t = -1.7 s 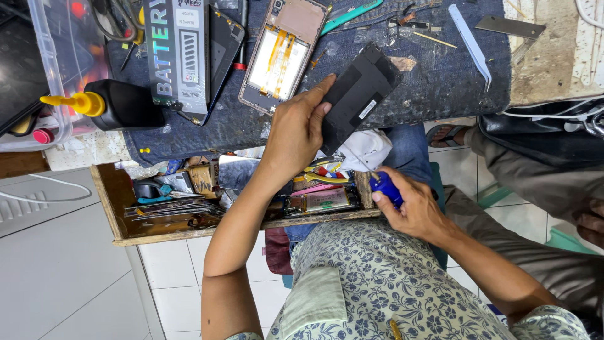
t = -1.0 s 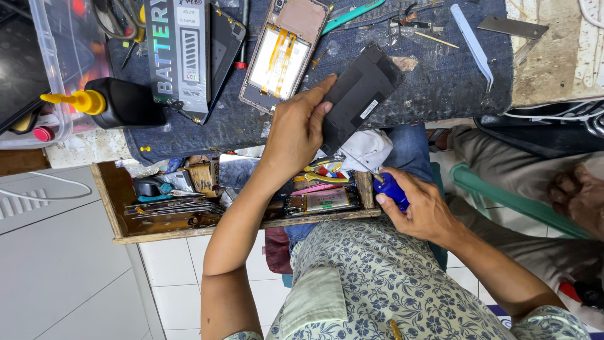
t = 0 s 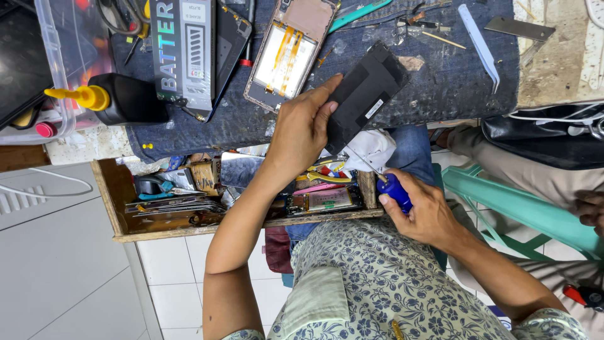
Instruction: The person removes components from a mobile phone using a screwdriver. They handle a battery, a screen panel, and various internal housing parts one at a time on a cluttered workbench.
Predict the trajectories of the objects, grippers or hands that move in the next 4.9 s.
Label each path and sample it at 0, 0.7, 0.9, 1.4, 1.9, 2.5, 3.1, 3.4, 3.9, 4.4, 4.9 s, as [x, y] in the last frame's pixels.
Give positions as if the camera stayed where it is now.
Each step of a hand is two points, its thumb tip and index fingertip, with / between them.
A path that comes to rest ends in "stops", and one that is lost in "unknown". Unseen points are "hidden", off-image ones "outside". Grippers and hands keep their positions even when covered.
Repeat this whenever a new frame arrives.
black phone back cover: [364, 95] [365, 130] [352, 132] [324, 129] stops
blue electric rotary screwdriver tool: [394, 193] [451, 140] [443, 141] [402, 177] [398, 182] [388, 188] [384, 191] [380, 194] [383, 192] [400, 179] [394, 185]
left hand: [333, 103]/[340, 75] [333, 122]/[340, 93] [331, 150]/[330, 128] [312, 150]/[315, 147] stops
right hand: [384, 199]/[388, 172] [420, 135]/[445, 107] [413, 132]/[438, 108] [393, 181]/[399, 157] [389, 186]/[395, 163] [380, 193]/[384, 169] [376, 197]/[380, 172] [374, 199]/[377, 173] [376, 198]/[380, 172] [390, 185]/[396, 163] [386, 190]/[391, 166]

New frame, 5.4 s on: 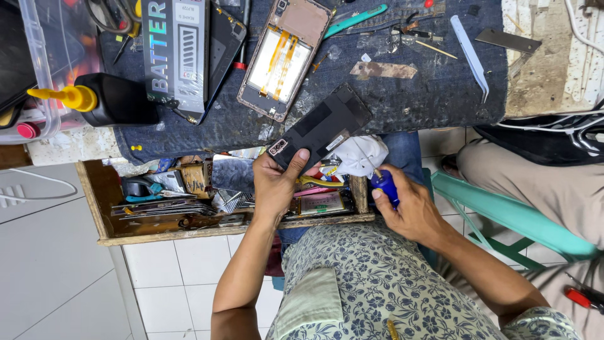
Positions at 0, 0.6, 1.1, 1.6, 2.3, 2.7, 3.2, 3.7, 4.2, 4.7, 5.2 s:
black phone back cover: [319, 130] [321, 130] [321, 133] [338, 149] [331, 102] [330, 100] [330, 101] stops
blue electric rotary screwdriver tool: [384, 186] [378, 192] [373, 196] [414, 172] [396, 194] [384, 198] [385, 200] [381, 204] [377, 206] stops
left hand: [307, 151]/[309, 147] [307, 151]/[310, 148] [309, 153]/[312, 150] [308, 167]/[307, 158] [337, 136]/[332, 151] stops
right hand: [377, 192]/[382, 168] [370, 197]/[375, 172] [366, 202]/[370, 176] [387, 168]/[406, 141] [389, 197]/[395, 173] [376, 203]/[382, 179] [378, 203]/[384, 181] [374, 207]/[380, 183] [369, 210]/[373, 187] stops

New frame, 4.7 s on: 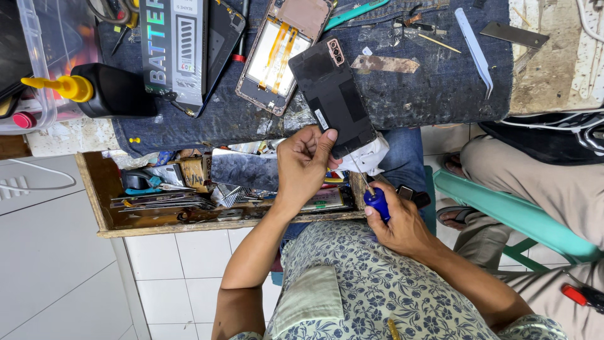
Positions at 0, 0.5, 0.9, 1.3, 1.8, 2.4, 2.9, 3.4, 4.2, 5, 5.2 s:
black phone back cover: [332, 97] [334, 97] [334, 98] [333, 96] [335, 97] [334, 97] [335, 98] [329, 99] [317, 112] [335, 119] [334, 119]
blue electric rotary screwdriver tool: [377, 203] [377, 205] [375, 207] [372, 207] [378, 204] [380, 204] [389, 200] [404, 191] [368, 208] [359, 226] [358, 224]
left hand: [334, 132]/[334, 147] [334, 133]/[333, 149] [335, 132]/[333, 150] [336, 132]/[335, 150] [336, 134]/[334, 150] [335, 134]/[336, 146] [335, 135]/[337, 147] [327, 136]/[324, 152] [273, 142]/[266, 93] [254, 148]/[296, 140] [243, 148]/[295, 143]
right hand: [369, 209]/[373, 184] [368, 211]/[372, 186] [366, 211]/[371, 186] [365, 212]/[369, 186] [369, 208]/[375, 184] [371, 207]/[378, 183] [381, 202]/[388, 179] [386, 188]/[392, 163] [358, 216]/[362, 176] [348, 233]/[350, 203] [348, 234]/[350, 202]

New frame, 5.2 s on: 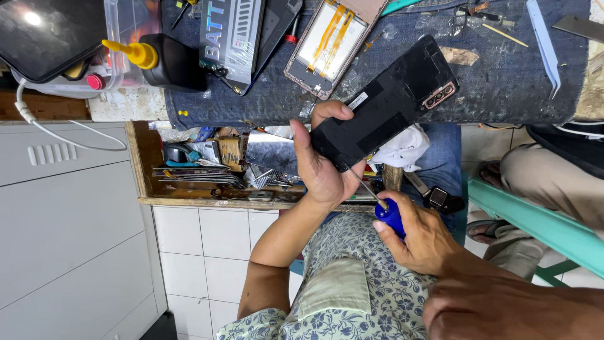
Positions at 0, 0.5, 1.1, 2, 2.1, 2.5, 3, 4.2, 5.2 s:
black phone back cover: [384, 103] [388, 112] [392, 113] [378, 121] [375, 123] [367, 128] [343, 118] [375, 153] [377, 163]
blue electric rotary screwdriver tool: [390, 216] [389, 219] [389, 218] [399, 214] [400, 213] [406, 210] [452, 177] outside outside
left hand: [289, 124]/[340, 124] [283, 125]/[350, 124] [281, 128]/[357, 125] [273, 135]/[339, 137] [272, 139]/[338, 139] [268, 143]/[330, 142] [313, 139]/[308, 119] [357, 157]/[349, 134] [366, 165]/[359, 142]
right hand: [378, 224]/[383, 193] [379, 227]/[384, 195] [378, 226]/[384, 195] [387, 220]/[395, 191] [387, 220]/[396, 189] [391, 216]/[401, 187] [434, 181]/[448, 156] [430, 117]/[419, 125] [414, 145]/[415, 145]

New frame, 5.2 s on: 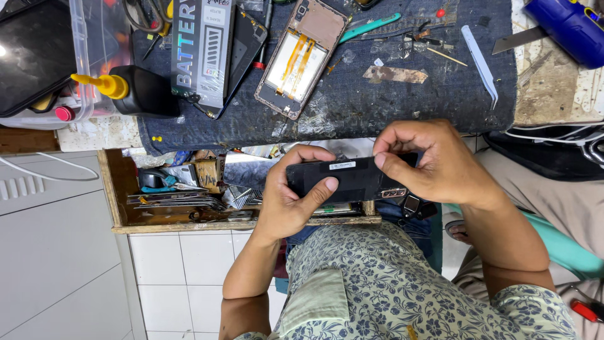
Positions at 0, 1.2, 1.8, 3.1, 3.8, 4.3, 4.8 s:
black phone back cover: [347, 179] [368, 203] [364, 203] [356, 222] [401, 128] [450, 24] [450, 24]
left hand: [337, 182]/[330, 161] [351, 201]/[348, 149] [346, 201]/[341, 143] [343, 217]/[349, 165] [301, 162]/[329, 163] [320, 254]/[489, 267] unknown
right hand: [379, 161]/[379, 161] [371, 188]/[367, 187] [366, 186]/[365, 184] [378, 177]/[385, 172] [426, 127]/[448, 85] outside/[533, 2] [570, 56]/[550, 43]

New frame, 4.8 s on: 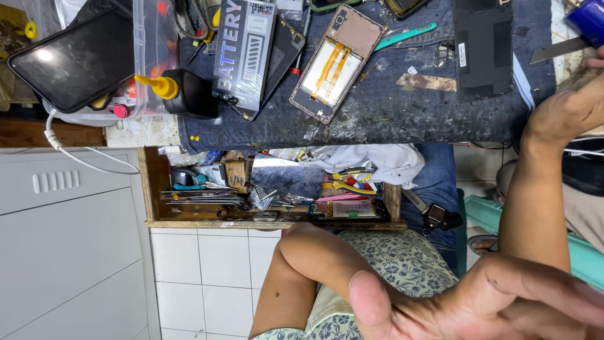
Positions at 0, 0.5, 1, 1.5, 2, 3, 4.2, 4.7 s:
opened rose-gold phone with taped battery: [337, 64] [346, 59] [321, 39] [360, 125] [298, 149] [290, 146] [298, 143] [304, 140]
right hand: outside/[589, 60] outside/[594, 69] outside [374, 178]/[372, 152] [377, 102]/[373, 90] [389, 37]/[384, 29] [408, 96]/[395, 90] [405, 88]/[398, 81]

